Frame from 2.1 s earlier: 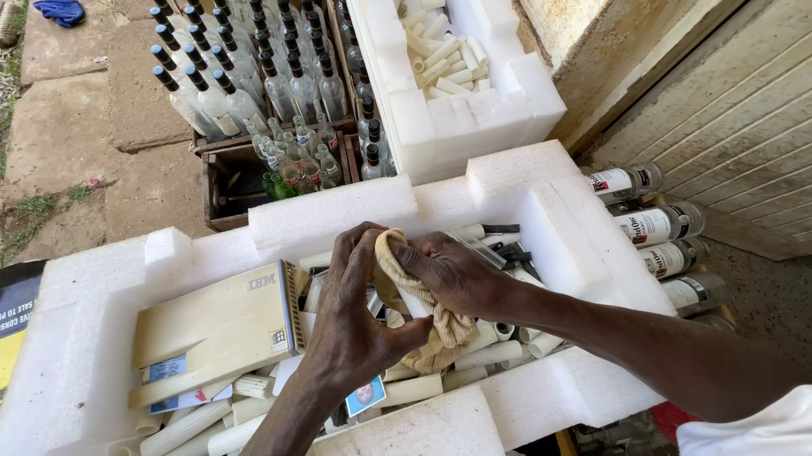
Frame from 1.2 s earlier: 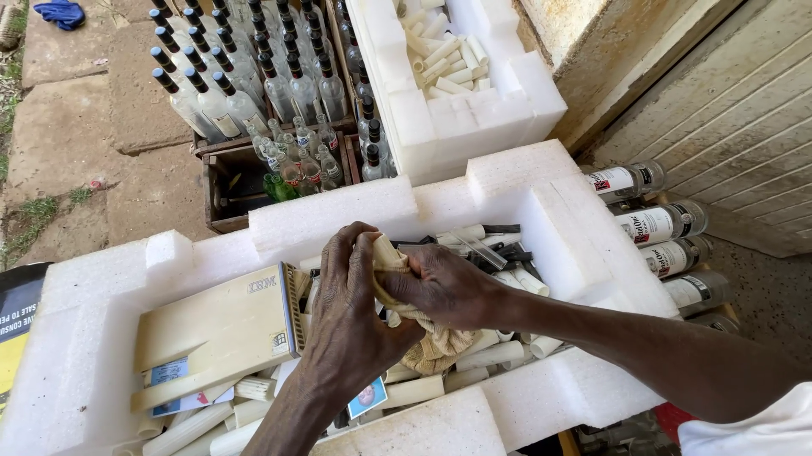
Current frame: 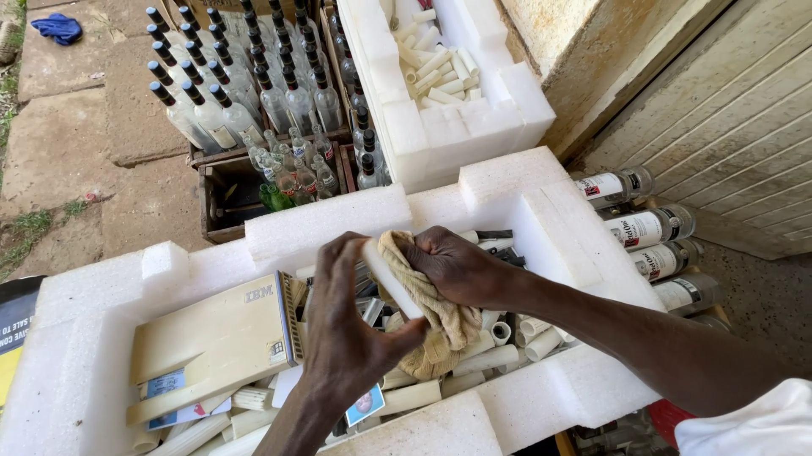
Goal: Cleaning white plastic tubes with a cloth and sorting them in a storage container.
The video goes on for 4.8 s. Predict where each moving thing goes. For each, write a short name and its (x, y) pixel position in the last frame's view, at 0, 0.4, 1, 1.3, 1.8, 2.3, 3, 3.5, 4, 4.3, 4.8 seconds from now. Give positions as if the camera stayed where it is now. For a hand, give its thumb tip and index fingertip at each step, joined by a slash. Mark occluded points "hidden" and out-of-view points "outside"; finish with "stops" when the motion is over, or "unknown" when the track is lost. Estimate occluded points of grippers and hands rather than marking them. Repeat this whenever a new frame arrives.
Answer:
beige cloth: (435, 317) (428, 315) (494, 150) (476, 100) (546, 143) (557, 275) (471, 246) (457, 255) (484, 229) (469, 261) (438, 296)
white plastic tube: (395, 280) (352, 249) (466, 64) (454, 58) hidden hidden hidden hidden hidden hidden hidden
ribbed white plastic tube: (500, 333) (500, 333) (500, 333) (500, 333) (500, 333) (462, 299) (393, 236) (390, 247) (425, 220) (405, 267) (405, 301)
left hand: (420, 318)/(368, 241) (397, 286)/(320, 224) (420, 318)/(395, 265) (418, 321)/(401, 272) (410, 320)/(413, 282) (408, 326)/(401, 295) (393, 287)/(388, 274) (380, 277)/(373, 246) (361, 272)/(370, 260) (401, 297)/(391, 242) (425, 322)/(390, 236)
right hand: (392, 252)/(408, 295) (388, 272)/(385, 292) (496, 71)/(478, 100) (469, 28)/(463, 54) (516, 96)/(511, 87) (506, 350)/(488, 320) (423, 219)/(402, 221) (418, 236)/(401, 229) (461, 202)/(463, 209) (435, 240)/(430, 255) (398, 274)/(387, 273)

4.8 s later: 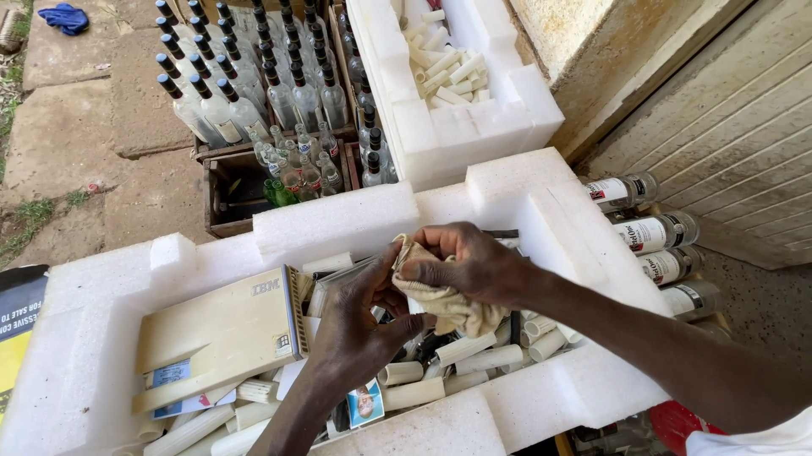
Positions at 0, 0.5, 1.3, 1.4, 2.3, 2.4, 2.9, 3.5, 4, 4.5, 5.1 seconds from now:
beige cloth: (447, 294) (432, 268) (405, 281) (423, 265) (392, 248) (397, 248) (442, 245) (418, 301) (425, 281) (429, 257) (379, 265)
ribbed white plastic tube: (414, 298) (421, 286) (378, 275) (396, 272) (400, 287) (401, 285) (388, 267) (381, 266) (401, 287) (409, 280) hidden
left hand: (433, 319)/(401, 233) (439, 317)/(425, 257) (407, 288)/(369, 233) (426, 303)/(390, 243) (417, 309)/(397, 256) (418, 303)/(392, 242) (404, 302)/(371, 234) (407, 288)/(374, 235) (419, 308)/(405, 246) (430, 311)/(410, 247) (407, 308)/(384, 242)
right hand: (408, 271)/(395, 269) (414, 229)/(408, 267) (372, 273)/(368, 256) (374, 224)/(375, 218) (385, 259)/(371, 255) (383, 258)/(372, 258) (424, 207)/(423, 215) (391, 253)/(359, 248) (385, 262)/(395, 255) (402, 223)/(404, 225) (382, 292)/(377, 275)

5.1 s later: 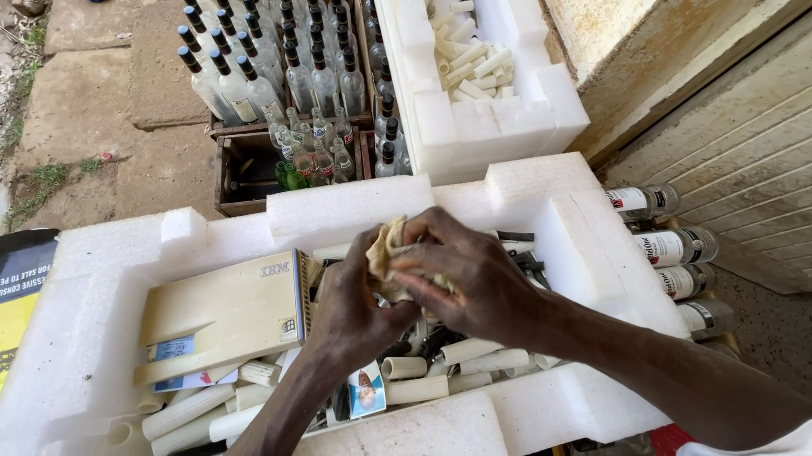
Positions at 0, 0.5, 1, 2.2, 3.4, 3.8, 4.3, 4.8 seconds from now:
beige cloth: (393, 256) (391, 250) (442, 282) (432, 304) (436, 306) (438, 308) (435, 311) (430, 307)
left hand: (417, 302)/(398, 233) (412, 299)/(389, 235) (424, 305)/(399, 213) (432, 292)/(402, 223) (427, 299)/(403, 227) (421, 309)/(409, 238) (417, 308)/(407, 237) (415, 294)/(399, 234)
right hand: (395, 283)/(390, 266) (401, 260)/(390, 245) (417, 247)/(384, 261) (418, 246)/(393, 279) (410, 230)/(400, 276) (395, 250)/(406, 278) (385, 258)/(392, 267) (398, 270)/(389, 286)

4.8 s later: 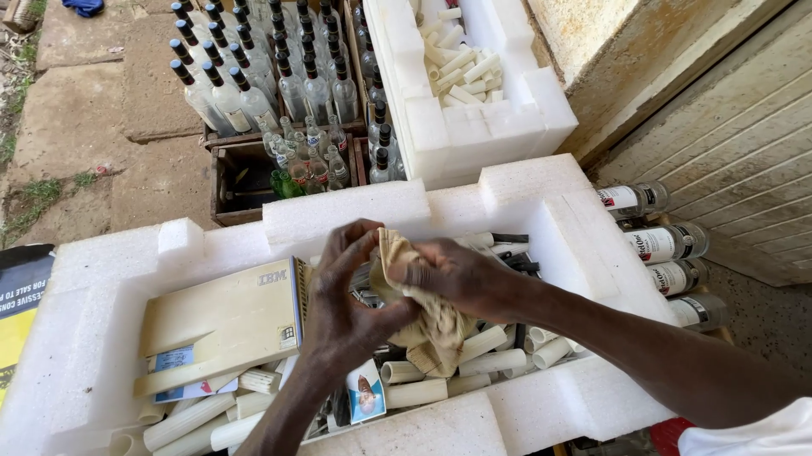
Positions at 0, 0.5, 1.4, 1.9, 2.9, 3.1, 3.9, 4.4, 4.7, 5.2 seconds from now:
beige cloth: (429, 310) (435, 319) (435, 321) (439, 305) (466, 235) (482, 167) (508, 212) (461, 252) (461, 276) (464, 243)
ribbed white plastic tube: (410, 289) (409, 291) (388, 260) (375, 242) (451, 135) (493, 75) hidden hidden hidden hidden
short white plastic tube: hidden hidden hidden hidden (477, 272) (477, 272) (477, 272) (440, 263) (410, 257) (376, 252)
left hand: (413, 298)/(397, 239) (410, 312)/(405, 247) (419, 302)/(401, 238) (400, 270)/(366, 210) (421, 285)/(385, 226) (424, 286)/(403, 240) (417, 302)/(403, 254) (417, 286)/(411, 252) (432, 295)/(398, 227) (397, 272)/(368, 222)
right hand: (396, 275)/(388, 291) (393, 253)/(415, 286) (392, 256)/(430, 293) (408, 255)/(393, 283) (456, 153)/(461, 176) (484, 83)/(487, 112) (480, 182)/(488, 213) (461, 274)/(475, 261) (420, 262)/(418, 272) (428, 160)/(426, 208)

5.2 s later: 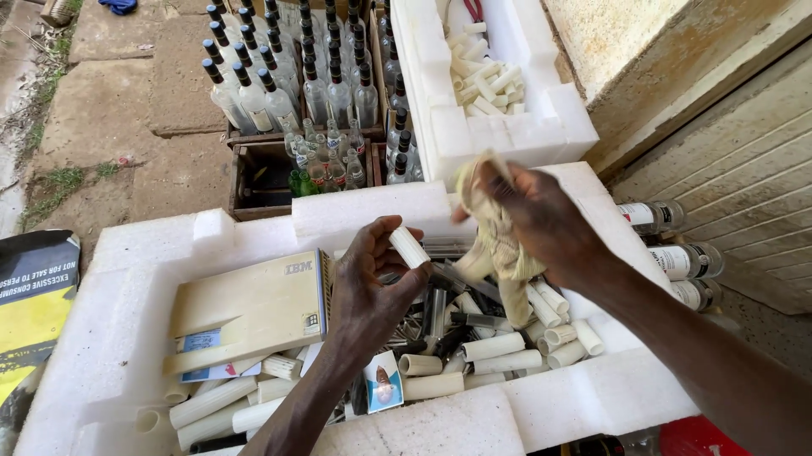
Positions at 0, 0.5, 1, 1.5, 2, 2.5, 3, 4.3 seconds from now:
beige cloth: (497, 241) (424, 253) (433, 254) (450, 263) (468, 269) (458, 292) (449, 289) (466, 306)
short white plastic tube: (409, 247) (409, 240) (412, 250) (421, 243) (436, 258) (436, 269) (414, 263) (440, 263)
left hand: (427, 268)/(400, 219) (435, 269)/(415, 228) (442, 277)/(428, 230) (437, 268)/(425, 213) (449, 280)/(435, 222) (440, 289)/(447, 254) (434, 282)/(424, 246) (451, 285)/(435, 239)
right hand: (470, 160)/(461, 207) (420, 259)/(413, 262) (423, 248)/(420, 242) (438, 252)/(422, 231) (441, 239)/(421, 221) (434, 240)/(409, 269) (408, 266)/(401, 277) (428, 241)/(411, 266)

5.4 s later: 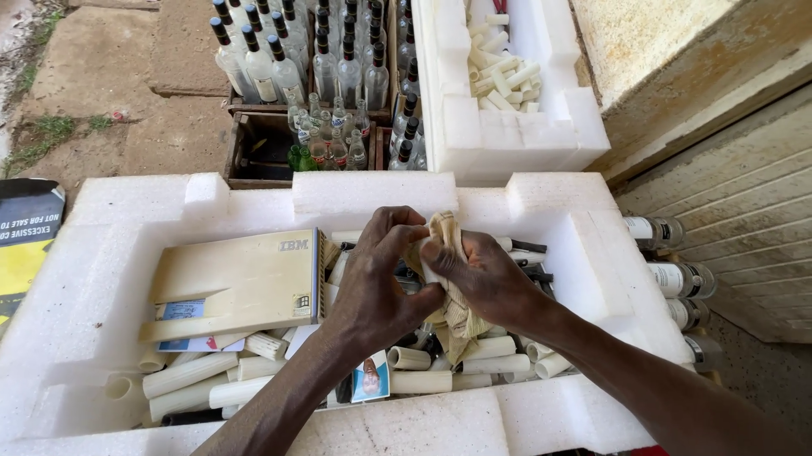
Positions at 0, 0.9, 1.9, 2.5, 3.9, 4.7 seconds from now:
beige cloth: (452, 294) (454, 283) (462, 303) (460, 303) (475, 288) (515, 198)
short white plastic tube: (429, 266) (436, 277) (437, 260) (429, 252) (399, 215) (521, 104)
left hand: (435, 282)/(429, 239) (438, 297)/(435, 253) (446, 281)/(435, 243) (443, 278)/(426, 245) (400, 221)/(403, 223) (420, 237)/(408, 217)
right hand: (425, 242)/(420, 270) (418, 249)/(431, 270) (433, 230)/(414, 258) (410, 248)/(422, 288) (445, 252)/(439, 206) (537, 115)/(538, 121)

